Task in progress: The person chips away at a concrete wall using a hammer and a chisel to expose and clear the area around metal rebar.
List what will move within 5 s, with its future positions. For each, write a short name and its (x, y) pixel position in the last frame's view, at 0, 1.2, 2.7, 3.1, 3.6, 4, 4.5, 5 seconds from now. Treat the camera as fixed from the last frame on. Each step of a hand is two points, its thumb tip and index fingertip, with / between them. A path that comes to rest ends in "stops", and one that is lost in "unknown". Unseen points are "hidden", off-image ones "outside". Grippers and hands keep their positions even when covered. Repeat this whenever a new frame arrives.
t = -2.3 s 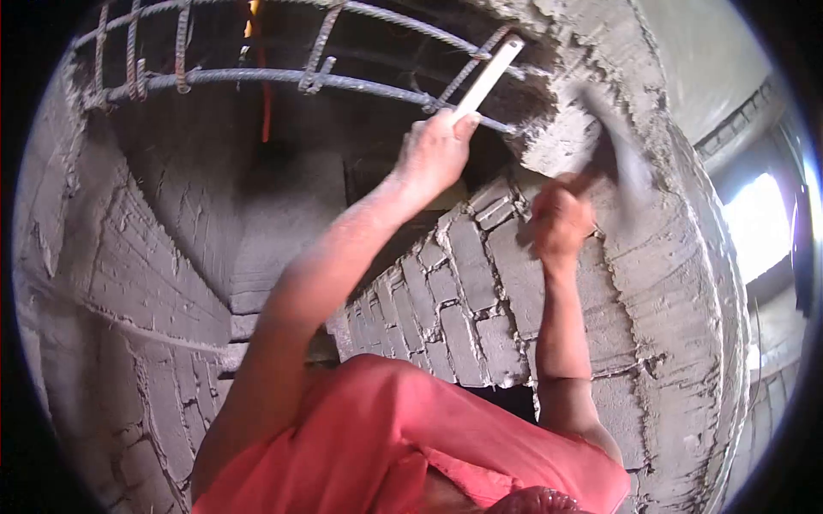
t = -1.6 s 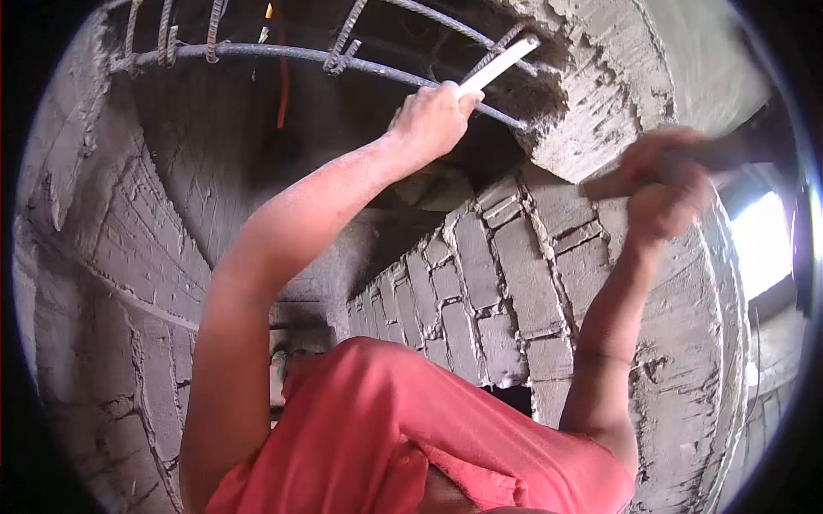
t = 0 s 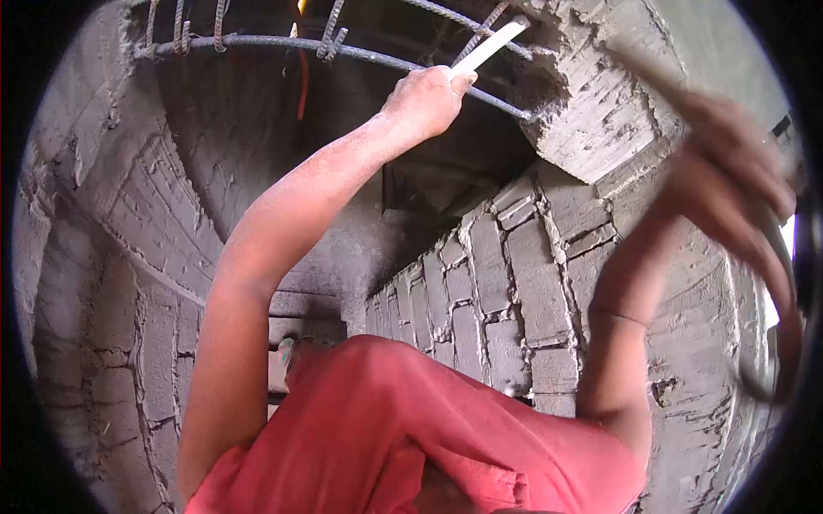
claw hammer with wooden handle: (746, 193) (666, 317) (505, 289) (547, 248) (468, 287) (429, 343) (406, 351) (434, 281)
chisel with white pipe handle: (486, 50) (516, 66) (476, 52) (481, 39) (430, 143) (406, 165) (361, 130) (368, 73)
left hand: (469, 74)/(448, 84) (529, 103)/(517, 113) (455, 66)/(418, 61) (463, 56)/(422, 58) (403, 161)/(384, 154) (379, 166)/(370, 166) (335, 153)/(332, 159) (348, 97)/(352, 119)
right hand: (695, 112)/(691, 102) (649, 336)/(628, 279) (507, 297)/(481, 293) (538, 259)/(510, 239) (459, 295)/(450, 301) (414, 351)/(412, 361) (391, 355)/(389, 359) (424, 282)/(425, 279)

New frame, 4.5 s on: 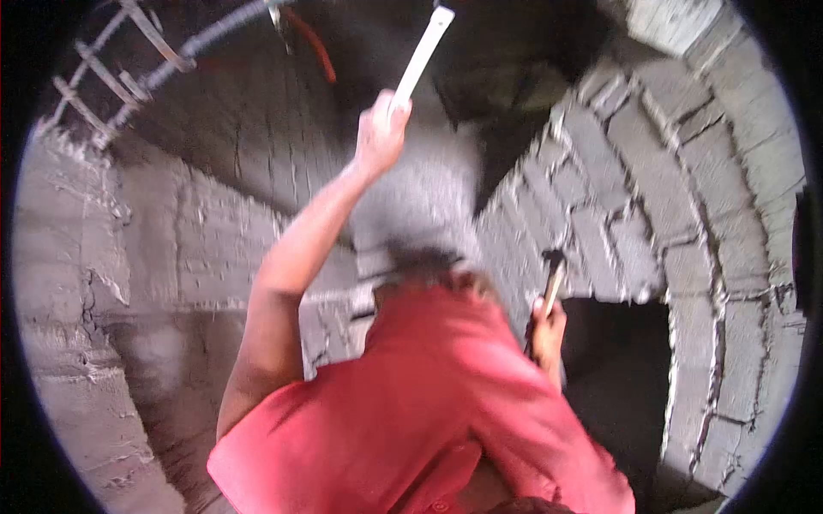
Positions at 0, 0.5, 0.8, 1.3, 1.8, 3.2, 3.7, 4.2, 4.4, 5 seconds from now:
claw hammer with wooden handle: (553, 288) (565, 203) (553, 207) (525, 190) (589, 182) (573, 106) (616, 98) (616, 132) (619, 125) outside
chisel with white pipe handle: (420, 59) outside outside outside outside outside outside outside outside outside
left hand: (404, 98)/(402, 105) (387, 28)/(405, 51) outside/(430, 15) outside outside outside outside outside outside outside
right hand: (539, 297)/(537, 301) (556, 208)/(553, 202) (540, 217)/(543, 211) (521, 201)/(520, 203) (579, 192)/(574, 178) (569, 122)/(546, 106) (606, 117)/(591, 94) (605, 146)/(592, 120) (606, 140)/(594, 111) outside

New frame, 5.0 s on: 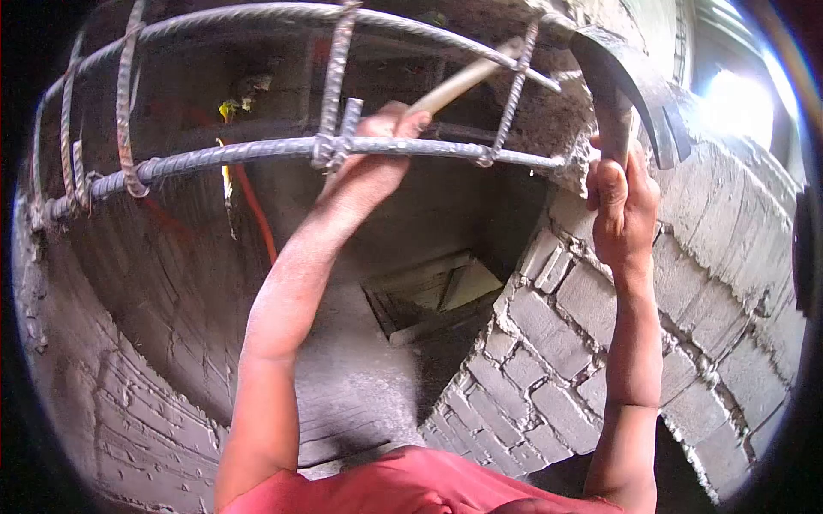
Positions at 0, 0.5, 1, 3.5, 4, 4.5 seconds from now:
claw hammer with wooden handle: (615, 122) (618, 102) (707, 152) (566, 107) (562, 108) (557, 102)
left hand: (429, 112)/(413, 118) (412, 125)/(412, 121) (413, 133)/(408, 123) (415, 115)/(405, 118) (421, 141)/(421, 128) (414, 141)/(427, 118)
right hand: (607, 162)/(598, 139) (589, 138)/(585, 116) (624, 151)/(602, 130) (560, 126)/(565, 135) (557, 128)/(572, 140) (547, 121)/(559, 137)

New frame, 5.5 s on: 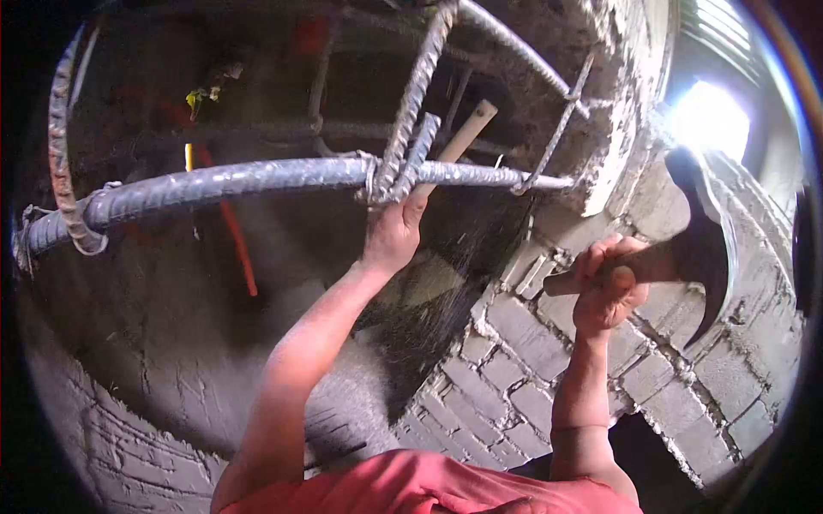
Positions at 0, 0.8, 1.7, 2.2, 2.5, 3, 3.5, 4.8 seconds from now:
claw hammer with wooden handle: (658, 262) (663, 286) (647, 283) (655, 211) (649, 162) (634, 136) (609, 133) (627, 144)
chisel with white pipe handle: (458, 145) (480, 107) (482, 85) (480, 102) (499, 101) (493, 112) (492, 109) (488, 107)
left hand: (426, 194)/(415, 196) (437, 147)/(425, 141) (436, 132)/(414, 148) (443, 155)/(429, 159) (457, 155)/(441, 160) (450, 155)/(446, 155) (449, 157)/(445, 156) (449, 146)/(440, 149)
right hand: (627, 279)/(604, 253) (643, 316)/(624, 267) (636, 313)/(612, 277) (647, 254)/(620, 218) (629, 191)/(622, 173) (610, 173)/(598, 172) (602, 155)/(593, 171) (640, 192)/(636, 162)

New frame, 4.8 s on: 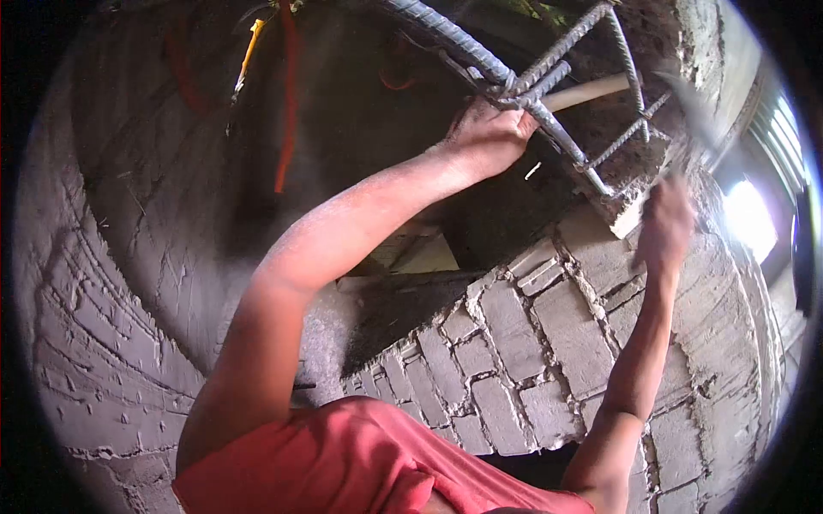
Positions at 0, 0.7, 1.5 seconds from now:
claw hammer with wooden handle: (676, 167) (731, 239) (669, 159)
left hand: (543, 107)/(530, 109) (529, 102)/(534, 100) (534, 96)/(536, 77)
right hand: (676, 205)/(678, 186) (725, 230)/(718, 206) (677, 195)/(676, 184)

